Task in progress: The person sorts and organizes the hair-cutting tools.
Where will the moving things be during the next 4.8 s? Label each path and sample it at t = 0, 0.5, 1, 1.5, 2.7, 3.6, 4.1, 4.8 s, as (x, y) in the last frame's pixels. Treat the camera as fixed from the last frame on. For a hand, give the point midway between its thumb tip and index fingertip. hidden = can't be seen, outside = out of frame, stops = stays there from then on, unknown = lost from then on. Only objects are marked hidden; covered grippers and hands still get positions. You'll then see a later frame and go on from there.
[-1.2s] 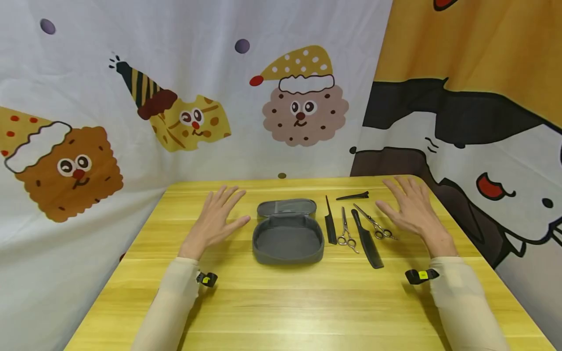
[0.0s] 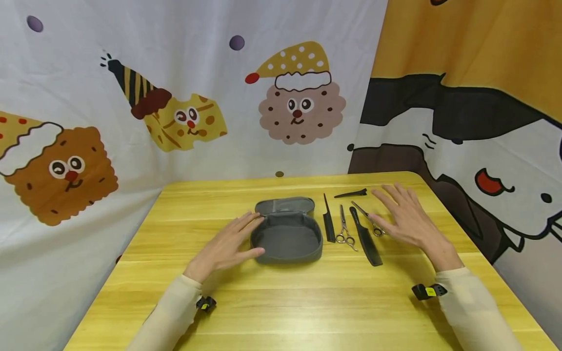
right hand: (374, 205) (374, 213) (375, 220) (375, 231) (378, 230) (379, 230) (378, 228) (382, 226)

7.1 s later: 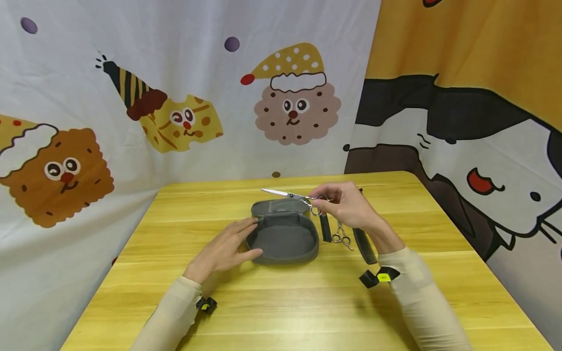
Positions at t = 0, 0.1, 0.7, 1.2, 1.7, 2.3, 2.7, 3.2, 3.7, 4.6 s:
silver hair-cutting scissors: (299, 197) (297, 197) (296, 197) (298, 198) (298, 200) (296, 206) (295, 209) (295, 209) (293, 208) (291, 199)
left hand: (260, 238) (260, 238) (262, 217) (268, 196) (284, 200) (283, 209) (278, 209) (277, 210) (277, 208) (279, 204)
right hand: (312, 202) (312, 203) (312, 203) (314, 203) (313, 205) (311, 210) (311, 211) (310, 213) (308, 206) (315, 191)

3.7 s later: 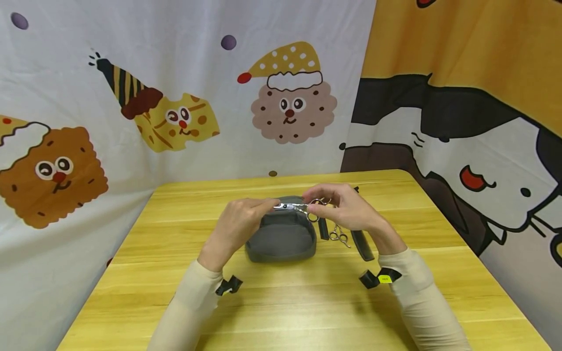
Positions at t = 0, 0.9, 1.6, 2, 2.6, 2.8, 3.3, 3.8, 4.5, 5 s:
silver hair-cutting scissors: (292, 206) (290, 197) (296, 191) (298, 191) (303, 196) (302, 196) (302, 197) (304, 197) (308, 195) (311, 194)
left hand: (275, 207) (278, 202) (294, 204) (296, 205) (299, 209) (299, 210) (299, 209) (300, 211) (301, 208) (293, 196)
right hand: (307, 204) (314, 188) (315, 182) (309, 185) (303, 189) (303, 192) (304, 195) (305, 196) (310, 194) (313, 192)

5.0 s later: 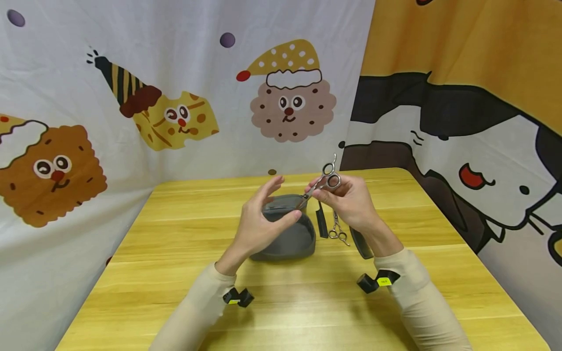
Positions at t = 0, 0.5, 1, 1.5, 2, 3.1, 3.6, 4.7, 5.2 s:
silver hair-cutting scissors: (310, 192) (312, 192) (315, 190) (309, 193) (306, 199) (303, 210) (300, 213) (298, 212) (296, 209)
left hand: (292, 194) (279, 186) (264, 180) (270, 186) (284, 197) (299, 213) (297, 213) (296, 215) (292, 212)
right hand: (312, 190) (313, 192) (312, 193) (311, 198) (309, 202) (306, 212) (305, 213) (301, 212) (299, 210)

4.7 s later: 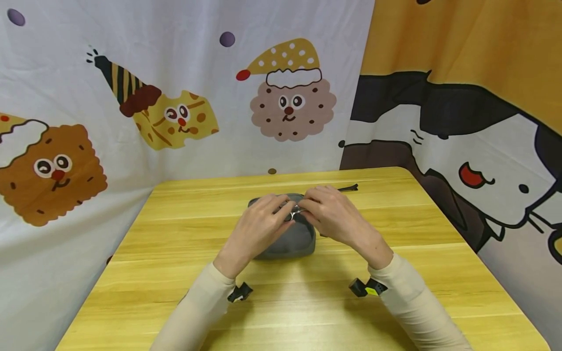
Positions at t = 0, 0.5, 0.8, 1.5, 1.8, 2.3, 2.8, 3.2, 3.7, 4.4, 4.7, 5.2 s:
silver hair-cutting scissors: (298, 211) (296, 208) (288, 202) (263, 185) (257, 186) (251, 186) (247, 189) (245, 193) (242, 198) (240, 201) stops
left hand: (296, 214) (292, 211) (285, 207) (256, 195) (250, 195) (244, 195) (242, 198) (241, 200) (240, 203) (236, 207) stops
right hand: (301, 211) (299, 209) (296, 206) (306, 189) (309, 186) (310, 187) (310, 190) (307, 199) (306, 207) (304, 212) stops

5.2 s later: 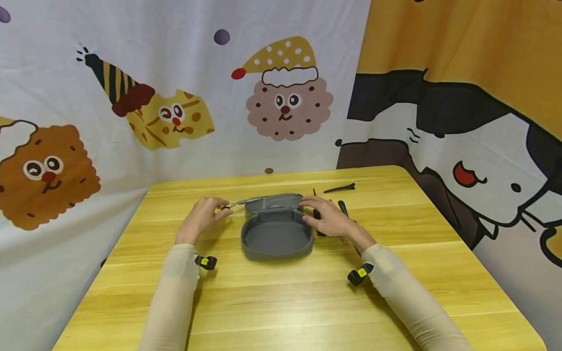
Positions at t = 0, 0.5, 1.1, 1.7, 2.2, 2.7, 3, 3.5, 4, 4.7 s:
silver hair-cutting scissors: (234, 204) (234, 203) (239, 200) (248, 199) (254, 199) (261, 198) hidden hidden hidden hidden
left hand: (232, 208) (233, 206) (240, 203) (249, 201) (253, 201) (260, 200) (265, 199) stops

